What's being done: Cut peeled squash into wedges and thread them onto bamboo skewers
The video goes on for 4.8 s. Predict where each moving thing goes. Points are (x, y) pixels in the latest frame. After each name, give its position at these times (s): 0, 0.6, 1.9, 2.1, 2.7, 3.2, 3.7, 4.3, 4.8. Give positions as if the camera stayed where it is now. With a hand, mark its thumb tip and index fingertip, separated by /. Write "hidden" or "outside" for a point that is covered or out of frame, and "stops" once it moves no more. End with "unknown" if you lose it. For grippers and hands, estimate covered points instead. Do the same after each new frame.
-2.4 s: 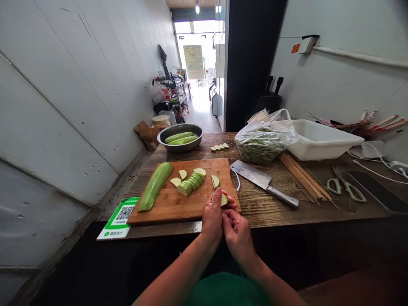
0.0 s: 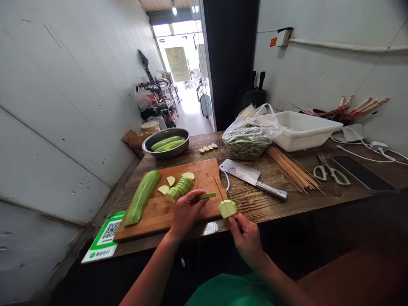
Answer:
bamboo skewer: (221, 195) (210, 218) (214, 219) (213, 218) (216, 211) (215, 211) (213, 213) (213, 194) (207, 197)
broad squash wedge: (228, 208) (218, 229) (221, 230) (220, 229) (220, 221) (219, 221) (218, 223) (223, 212) (216, 214)
half-moon squash wedge: (208, 196) (196, 191) (203, 196) (205, 198) (210, 200) (210, 199) (210, 201) (218, 200) (211, 203)
left hand: (209, 201)/(207, 194) (193, 192)/(193, 189) (201, 196)/(201, 194) (202, 197)/(203, 195) (201, 194)/(208, 196) (211, 202)/(213, 199) (208, 200)/(209, 197) (181, 198)/(179, 187) (174, 206)/(168, 196)
right hand: (232, 220)/(230, 229) (223, 240)/(226, 253) (225, 241)/(229, 254) (225, 239)/(229, 253) (225, 230)/(229, 243) (223, 232)/(226, 244) (222, 234)/(224, 246) (225, 223)/(225, 234) (220, 225)/(221, 236)

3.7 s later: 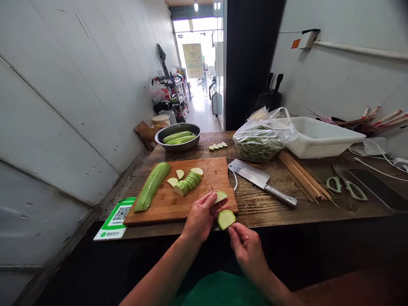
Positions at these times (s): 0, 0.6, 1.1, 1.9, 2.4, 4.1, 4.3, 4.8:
bamboo skewer: (222, 209) (223, 190) (217, 193) (213, 196) (216, 193) (186, 163) (218, 181) (217, 178)
broad squash wedge: (226, 219) (232, 209) (225, 211) (222, 213) (225, 210) (201, 176) (222, 184) (223, 180)
half-moon squash wedge: (220, 196) (227, 197) (221, 199) (218, 202) (220, 198) (194, 167) (216, 178) (219, 174)
left hand: (217, 195)/(219, 193) (192, 190)/(190, 179) (182, 197)/(177, 187) (182, 198)/(180, 190) (182, 197)/(180, 189) (176, 198)/(175, 196) (176, 196)/(173, 194) (180, 196)/(176, 194)
right hand: (228, 230)/(229, 243) (233, 220)/(232, 231) (227, 222)/(227, 233) (223, 224)/(224, 235) (227, 220)/(227, 231) (204, 187)/(205, 196) (225, 188)/(225, 195) (195, 200)/(195, 185)

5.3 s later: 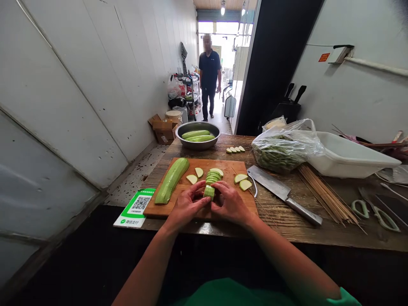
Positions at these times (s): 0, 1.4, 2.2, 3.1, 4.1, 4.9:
small stack of squash wedges: (209, 192) (218, 189) (218, 189) (212, 185) (216, 185) (212, 185)
left hand: (210, 199)/(208, 182) (209, 196)/(208, 182) (214, 195)/(216, 185) (215, 193)/(217, 177) (220, 190)/(220, 184) (220, 193)/(219, 187)
right hand: (212, 202)/(208, 186) (219, 195)/(219, 185) (219, 197)/(219, 185) (219, 193)/(222, 184) (218, 195)/(218, 190) (218, 197)/(221, 194)

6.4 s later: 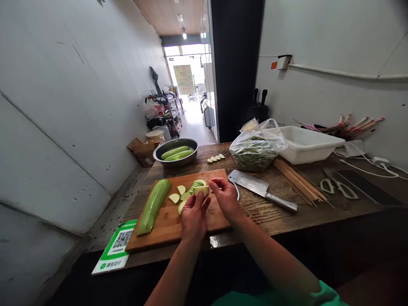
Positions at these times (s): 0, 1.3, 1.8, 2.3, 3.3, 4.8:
broad squash wedge: hidden (242, 226) (242, 226) (243, 228) (245, 230) (234, 231)
half-moon squash wedge: (201, 191) (212, 192) stops
left hand: (203, 193)/(201, 191) (212, 192)/(206, 197) (212, 190)/(203, 197) (213, 190)/(204, 196) (216, 191)/(207, 197) (209, 191)/(214, 186)
right hand: (212, 183)/(212, 183) (259, 244)/(247, 235) (260, 244)/(247, 236) (262, 247)/(250, 239) (263, 251)/(252, 243) (243, 245)/(236, 243)

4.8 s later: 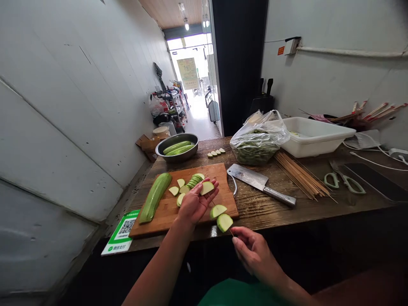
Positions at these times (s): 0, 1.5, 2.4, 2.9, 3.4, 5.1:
bamboo skewer: (215, 205) (217, 210) (220, 208) (226, 217) (224, 215) hidden
broad squash wedge: (224, 223) (227, 232) (228, 229) (228, 225) (226, 223) hidden
half-moon squash wedge: (207, 188) (210, 194) (215, 196) (218, 200) (217, 198) (75, 298)
left hand: (203, 185)/(208, 180) (207, 191)/(212, 188) (211, 192)/(217, 190) (213, 192)/(219, 189) (217, 199)/(219, 197) (82, 296)/(75, 293)
right hand: (233, 236)/(227, 234) (229, 239)/(236, 263) (230, 237)/(237, 260) (230, 232)/(238, 257) (228, 230)/(236, 254) unknown

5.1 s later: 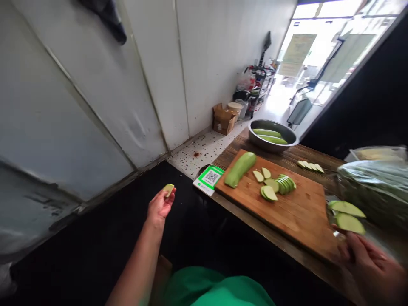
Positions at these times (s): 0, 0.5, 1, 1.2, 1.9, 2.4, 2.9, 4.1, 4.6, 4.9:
bamboo skewer: hidden hidden (343, 206) (347, 207) (355, 208) (358, 216) (341, 214) (315, 227) (313, 223) (313, 223)
broad squash wedge: hidden hidden (343, 212) (348, 214) (356, 216) (361, 225) (352, 243) (329, 257) (326, 252) (326, 251)
half-moon squash wedge: hidden hidden (341, 199) (345, 200) (355, 201) (357, 209) (345, 224) (321, 236) (319, 233) (318, 232)
small stack of squash wedges: (268, 193) (268, 193) (268, 193) (268, 193) (262, 170) (263, 175) stops
pale squash wedge: hidden hidden hidden hidden (277, 188) (275, 187) (288, 203) (300, 195) stops

